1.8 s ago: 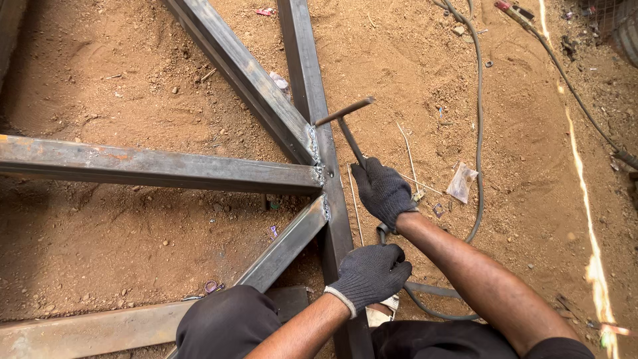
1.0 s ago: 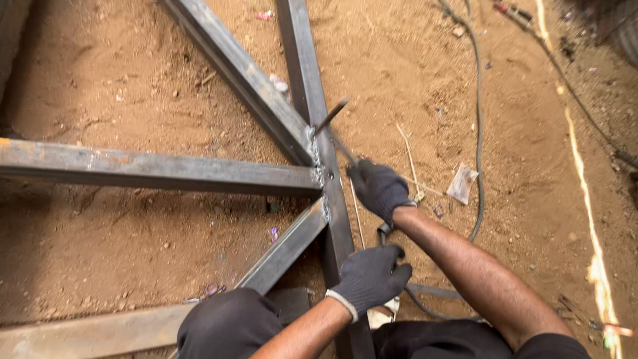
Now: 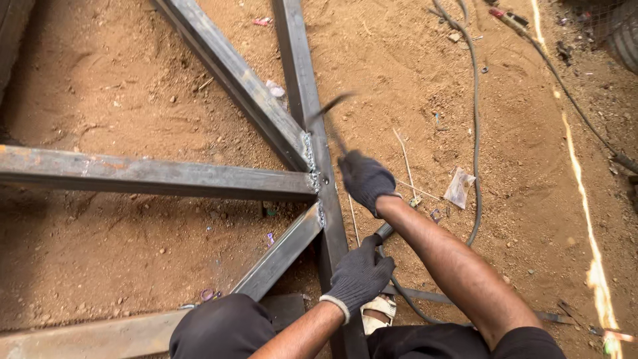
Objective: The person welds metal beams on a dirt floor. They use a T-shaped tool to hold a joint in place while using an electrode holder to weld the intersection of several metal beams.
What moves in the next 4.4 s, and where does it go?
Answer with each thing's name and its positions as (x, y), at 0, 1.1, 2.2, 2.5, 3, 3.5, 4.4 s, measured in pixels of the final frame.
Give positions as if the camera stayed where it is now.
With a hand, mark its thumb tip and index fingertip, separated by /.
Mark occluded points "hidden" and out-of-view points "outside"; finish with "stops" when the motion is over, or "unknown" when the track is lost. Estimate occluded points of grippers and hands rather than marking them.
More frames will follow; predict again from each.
T-shaped metal chipping hammer: (338, 140) (357, 149) (339, 242) (341, 241) (340, 196) (353, 190) (338, 192)
left hand: (390, 262)/(377, 239) (375, 236)/(356, 225) (397, 325)/(382, 306) (399, 329)/(385, 314) (395, 324)/(382, 309) (399, 324)/(387, 305) (397, 319)/(386, 303)
right hand: (339, 160)/(349, 170) (360, 173)/(366, 181) (358, 254)/(376, 254) (359, 250)/(383, 257) (357, 213)/(365, 235) (365, 209)/(361, 217) (351, 211)/(354, 222)

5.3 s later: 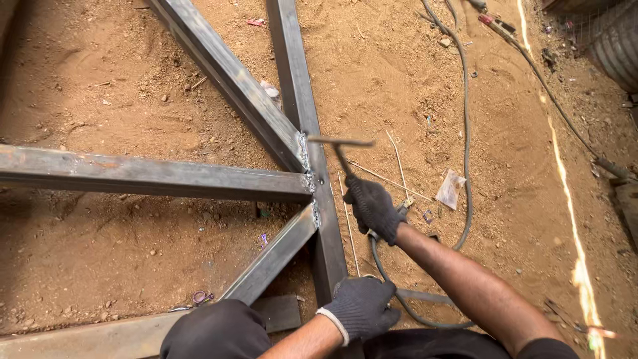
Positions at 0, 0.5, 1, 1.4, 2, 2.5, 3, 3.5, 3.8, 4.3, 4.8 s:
T-shaped metal chipping hammer: (345, 167) (341, 161) (335, 176) (329, 160) (358, 158) (287, 209) (284, 211) (272, 215) (260, 215) (265, 209) (267, 211)
electrode holder with rod and cable: (401, 212) (401, 212) (401, 212) (401, 212) (401, 212) (401, 212) (425, 204) (608, 299) outside (458, 281) (486, 261)
left hand: (395, 315)/(381, 300) (396, 313)/(384, 303) (397, 317)/(387, 302) (394, 318)/(385, 303) (373, 233)/(366, 225) (308, 198)/(314, 197) (307, 202)/(309, 200) (293, 201)/(298, 199) (277, 196)/(281, 202) (280, 195)/(282, 199) (282, 195)/(280, 200)
right hand: (351, 180)/(351, 202) (352, 186)/(354, 204) (345, 186)/(350, 213) (334, 168)/(341, 192) (354, 190)/(352, 180) (439, 181)/(434, 195) (415, 202)/(409, 206) (520, 227)/(511, 205) (433, 268)/(471, 211) (400, 263)/(426, 204) (410, 256)/(443, 209)

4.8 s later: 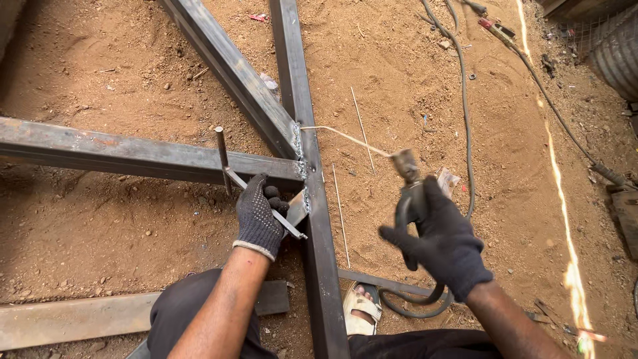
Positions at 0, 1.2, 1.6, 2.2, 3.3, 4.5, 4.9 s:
T-shaped metal chipping hammer: (247, 189) (239, 183) (237, 178) (236, 176) stops
electrode holder with rod and cable: (413, 186) (440, 233) (440, 285) (438, 284) (435, 272) (430, 259) (428, 260)
left hand: (264, 175)/(262, 180) (254, 167)/(258, 172) (251, 160)/(252, 166) (252, 160)/(254, 167) (254, 160)/(257, 166) stops
right hand: (382, 234)/(417, 190) (425, 293)/(447, 252) (435, 335)/(448, 295) (429, 334)/(443, 292) (428, 325)/(442, 282) (423, 317)/(438, 277) (422, 318)/(438, 270)

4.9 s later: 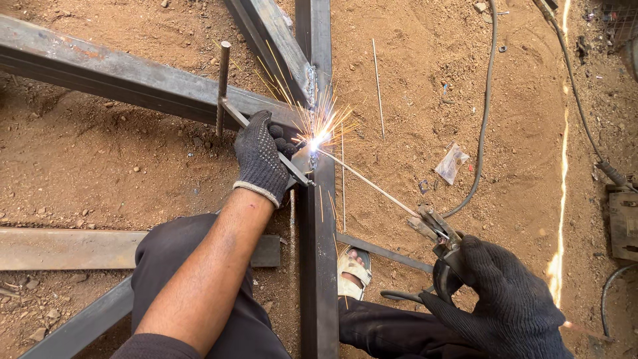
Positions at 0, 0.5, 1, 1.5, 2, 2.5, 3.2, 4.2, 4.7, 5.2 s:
T-shaped metal chipping hammer: (245, 124) (246, 125) (248, 123) (247, 123) (247, 123) (248, 123) (247, 123) (247, 126) (248, 126) (272, 135)
electrode holder with rod and cable: (447, 242) (449, 238) (448, 236) (458, 234) (446, 232) (444, 235) (485, 212) (461, 232) (488, 220) (463, 166)
left hand: (265, 112)/(266, 123) (265, 111)/(267, 121) (266, 111)/(270, 122) (267, 111)/(272, 123) (268, 111)/(268, 120) (268, 110)/(266, 119) (265, 114)/(268, 123) (265, 113)/(270, 124) (270, 117)/(271, 125) (286, 121)/(295, 133)
right hand: (426, 299)/(449, 253) (429, 293)/(459, 241) (424, 291)/(453, 243) (431, 291)/(468, 229) (421, 287)/(456, 237) (421, 288)/(457, 235) (451, 260)/(478, 219) (433, 281)/(480, 223) (445, 269)/(475, 230) (418, 212)/(478, 161)

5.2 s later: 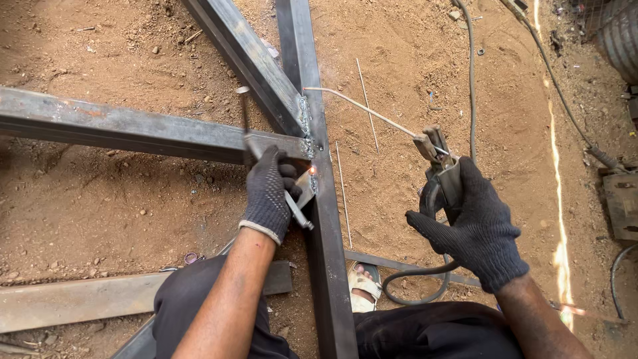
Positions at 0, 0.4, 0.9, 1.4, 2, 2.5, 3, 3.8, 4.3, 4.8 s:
T-shaped metal chipping hammer: (262, 160) (276, 152) (283, 151) (230, 116) (237, 120) stops
electrode holder with rod and cable: (446, 172) (478, 159) (497, 176) (452, 176) (411, 174) (417, 167) (409, 169) (412, 165) (409, 164) (406, 165)
left hand: (275, 146)/(284, 155) (279, 147)/(292, 159) (293, 146)/(278, 161) (236, 122)/(245, 128) (245, 127)/(259, 134) (252, 129)/(265, 140) stops
right hand: (410, 219)/(459, 165) (435, 205)/(491, 153) (454, 214)/(502, 178) (418, 215)/(456, 181) (390, 220)/(428, 162) (389, 214)/(427, 161) (387, 216)/(422, 157) (386, 213)/(428, 155) (385, 213)/(422, 158) (383, 214)/(421, 156)

